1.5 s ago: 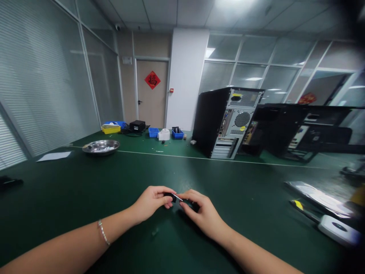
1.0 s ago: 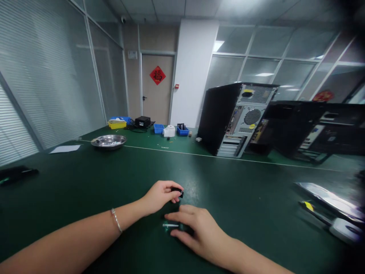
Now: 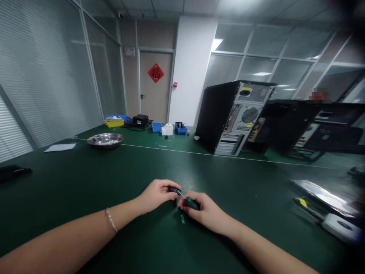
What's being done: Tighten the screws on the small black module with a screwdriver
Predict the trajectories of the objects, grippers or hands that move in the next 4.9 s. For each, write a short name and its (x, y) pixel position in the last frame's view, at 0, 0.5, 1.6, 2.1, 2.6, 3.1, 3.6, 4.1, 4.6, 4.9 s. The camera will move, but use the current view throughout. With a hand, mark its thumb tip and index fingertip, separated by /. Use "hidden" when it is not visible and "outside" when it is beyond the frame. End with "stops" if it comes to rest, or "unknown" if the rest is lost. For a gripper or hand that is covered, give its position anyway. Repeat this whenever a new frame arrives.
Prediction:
small black module: (174, 190) (174, 191) (172, 199) (176, 195) (176, 197) (178, 197) (172, 183) (173, 184) (175, 186) (176, 185)
green-handled screwdriver: (190, 202) (189, 208) (193, 197) (191, 195) (190, 197) (192, 200) (190, 193) (194, 194) stops
tiny green circuit board: (182, 218) hidden (176, 200) hidden hidden hidden (171, 182) (173, 182) (174, 184) (175, 185)
left hand: (179, 197)/(182, 189) (179, 198)/(182, 190) (182, 207)/(183, 203) (181, 199)/(186, 194) (181, 202)/(183, 198) (181, 202)/(185, 198) (175, 187)/(175, 181) (177, 187)/(175, 180) (179, 187)/(178, 185) (180, 188)/(180, 183)
right hand: (186, 210)/(178, 209) (182, 218)/(180, 219) (183, 199)/(183, 202) (184, 198)/(183, 192) (184, 201)/(182, 196) (183, 203)/(182, 198) (186, 196)/(183, 189) (188, 192)/(185, 192) (186, 195)/(182, 191) (186, 196)/(181, 191)

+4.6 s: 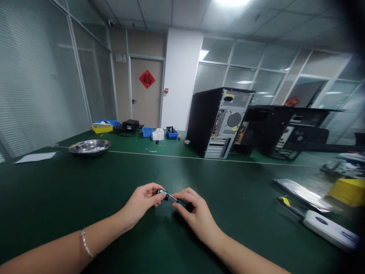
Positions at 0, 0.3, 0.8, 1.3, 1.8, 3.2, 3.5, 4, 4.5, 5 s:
small black module: (163, 194) (163, 193) (164, 197) (163, 198) (163, 197) (163, 195) (163, 196) (161, 208) (164, 215) (161, 206)
green-handled screwdriver: (182, 202) (182, 204) (183, 203) (181, 204) (180, 205) (181, 203) (181, 203) (185, 202) (182, 203) (180, 210)
tiny green circuit board: (162, 192) (162, 193) (163, 195) (164, 197) (165, 198) (163, 192) (164, 194) (166, 200) (168, 206) (170, 213)
left hand: (167, 195)/(166, 193) (167, 196)/(168, 191) (166, 193)/(168, 195) (166, 194)/(168, 195) (165, 195)/(168, 193) (166, 196)/(167, 191) (166, 194)/(166, 191) (169, 209)/(172, 211) (170, 208)/(170, 212) (164, 212)/(169, 204)
right hand: (174, 203)/(170, 199) (174, 205)/(169, 200) (174, 204)/(168, 199) (173, 205)/(168, 199) (172, 207)/(169, 205) (176, 204)/(167, 196) (175, 204)/(167, 195) (178, 200)/(172, 194) (177, 204)/(172, 201) (179, 217)/(169, 208)

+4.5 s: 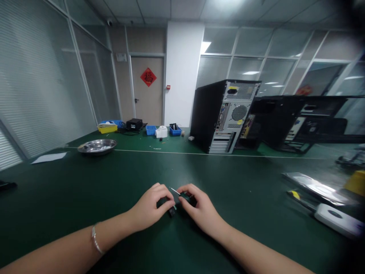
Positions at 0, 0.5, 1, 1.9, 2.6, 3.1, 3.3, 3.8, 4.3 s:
small black module: (169, 208) (166, 200) (166, 191) (173, 197) (173, 197) (174, 195) (174, 197) stops
green-handled screwdriver: (186, 197) (184, 203) (183, 204) (190, 197) (189, 197) (187, 200) (186, 202) (184, 204) (184, 204)
tiny green circuit board: (172, 200) (175, 206) (176, 207) (178, 196) (177, 198) (177, 198) (177, 199) stops
left hand: (175, 201)/(175, 205) (169, 206)/(174, 198) (169, 198)/(172, 187) (176, 208)/(178, 190) (177, 208)/(178, 191) (177, 201)/(179, 190) (176, 201)/(178, 192) (177, 202)/(176, 194) (176, 203)/(175, 193)
right hand: (181, 197)/(177, 195) (184, 210)/(174, 202) (178, 212)/(177, 205) (179, 201)/(179, 195) (178, 202)/(177, 196) (179, 202)/(176, 197) (178, 205)/(176, 201) (178, 207)/(175, 199) (180, 207)/(175, 201)

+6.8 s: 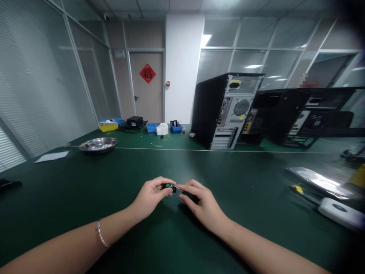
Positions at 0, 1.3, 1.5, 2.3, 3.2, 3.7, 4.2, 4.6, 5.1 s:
small black module: (170, 188) (166, 181) (167, 184) (170, 188) (167, 194) (170, 200) (169, 199) (171, 198) (169, 186)
tiny green circuit board: (169, 186) (167, 184) (166, 184) (169, 186) (170, 196) (173, 199) (177, 201) (180, 204) (181, 199)
left hand: (174, 189)/(176, 185) (168, 178)/(170, 173) (173, 186)/(175, 178) (174, 190)/(177, 184) (171, 196)/(174, 189) (177, 201)/(181, 200) (177, 205)/(179, 195) (179, 206)/(182, 194) (173, 192)/(172, 181)
right hand: (181, 195)/(174, 185) (181, 193)/(174, 183) (182, 192)/(174, 182) (181, 194)/(174, 188) (183, 190)/(178, 189) (183, 190)/(178, 192) (183, 190)/(178, 191) (183, 190)/(178, 191) (180, 207)/(183, 200)

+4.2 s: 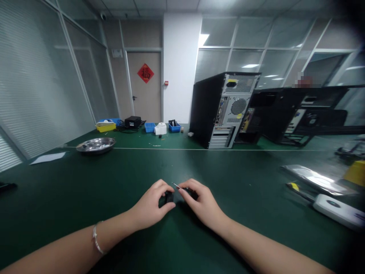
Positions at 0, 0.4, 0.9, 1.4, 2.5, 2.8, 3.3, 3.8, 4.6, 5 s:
small black module: (167, 199) (169, 198) (167, 185) (172, 190) (174, 194) (174, 195) (173, 198) (172, 198) (172, 195) (171, 194)
green-handled screwdriver: (188, 191) (188, 191) (184, 198) (190, 190) (188, 195) (186, 196) (190, 189) (190, 188) (187, 191) (187, 192)
tiny green circuit board: (175, 201) (178, 203) (178, 198) (178, 194) (178, 196) (177, 198) (173, 200) (172, 200) (171, 197) (170, 197)
left hand: (174, 204)/(177, 195) (177, 206)/(179, 194) (171, 191)/(170, 180) (174, 199)/(174, 185) (178, 199)/(179, 191) (178, 200)/(178, 194) (177, 198)/(175, 192) (176, 200)/(173, 193) (175, 193)/(172, 191) (174, 190)/(172, 189)
right hand: (181, 190)/(176, 190) (180, 189)/(176, 190) (178, 206)/(181, 199) (178, 196)/(182, 191) (178, 201)/(180, 197) (176, 203)/(179, 199) (182, 190)/(183, 188) (183, 188)/(183, 189) (180, 191)/(180, 193) (179, 192)/(179, 194)

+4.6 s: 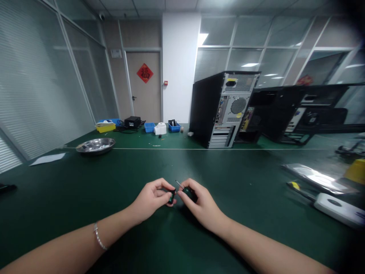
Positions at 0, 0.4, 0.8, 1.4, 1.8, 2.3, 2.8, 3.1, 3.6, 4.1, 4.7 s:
small black module: (172, 196) (171, 195) (166, 190) (166, 191) (164, 187) (164, 187) (165, 187) (166, 187) (164, 183) (168, 189) (166, 183)
tiny green circuit board: (171, 198) (170, 197) (168, 193) (166, 189) (165, 186) (166, 185) (166, 186) (166, 186) (165, 181) (169, 190) (166, 182)
left hand: (175, 194)/(173, 191) (174, 191)/(172, 189) (170, 184)/(172, 185) (167, 186)/(169, 188) (170, 189)/(172, 183) (169, 189)/(171, 184) (171, 190)/(173, 185) (171, 190)/(173, 185) (170, 186)/(171, 179) (173, 193)/(173, 181) (170, 185)/(169, 180)
right hand: (180, 192)/(180, 193) (179, 192)/(179, 194) (178, 193)/(177, 195) (183, 194)/(181, 196) (181, 195)/(174, 189) (180, 196)/(173, 189) (181, 196)/(172, 187) stops

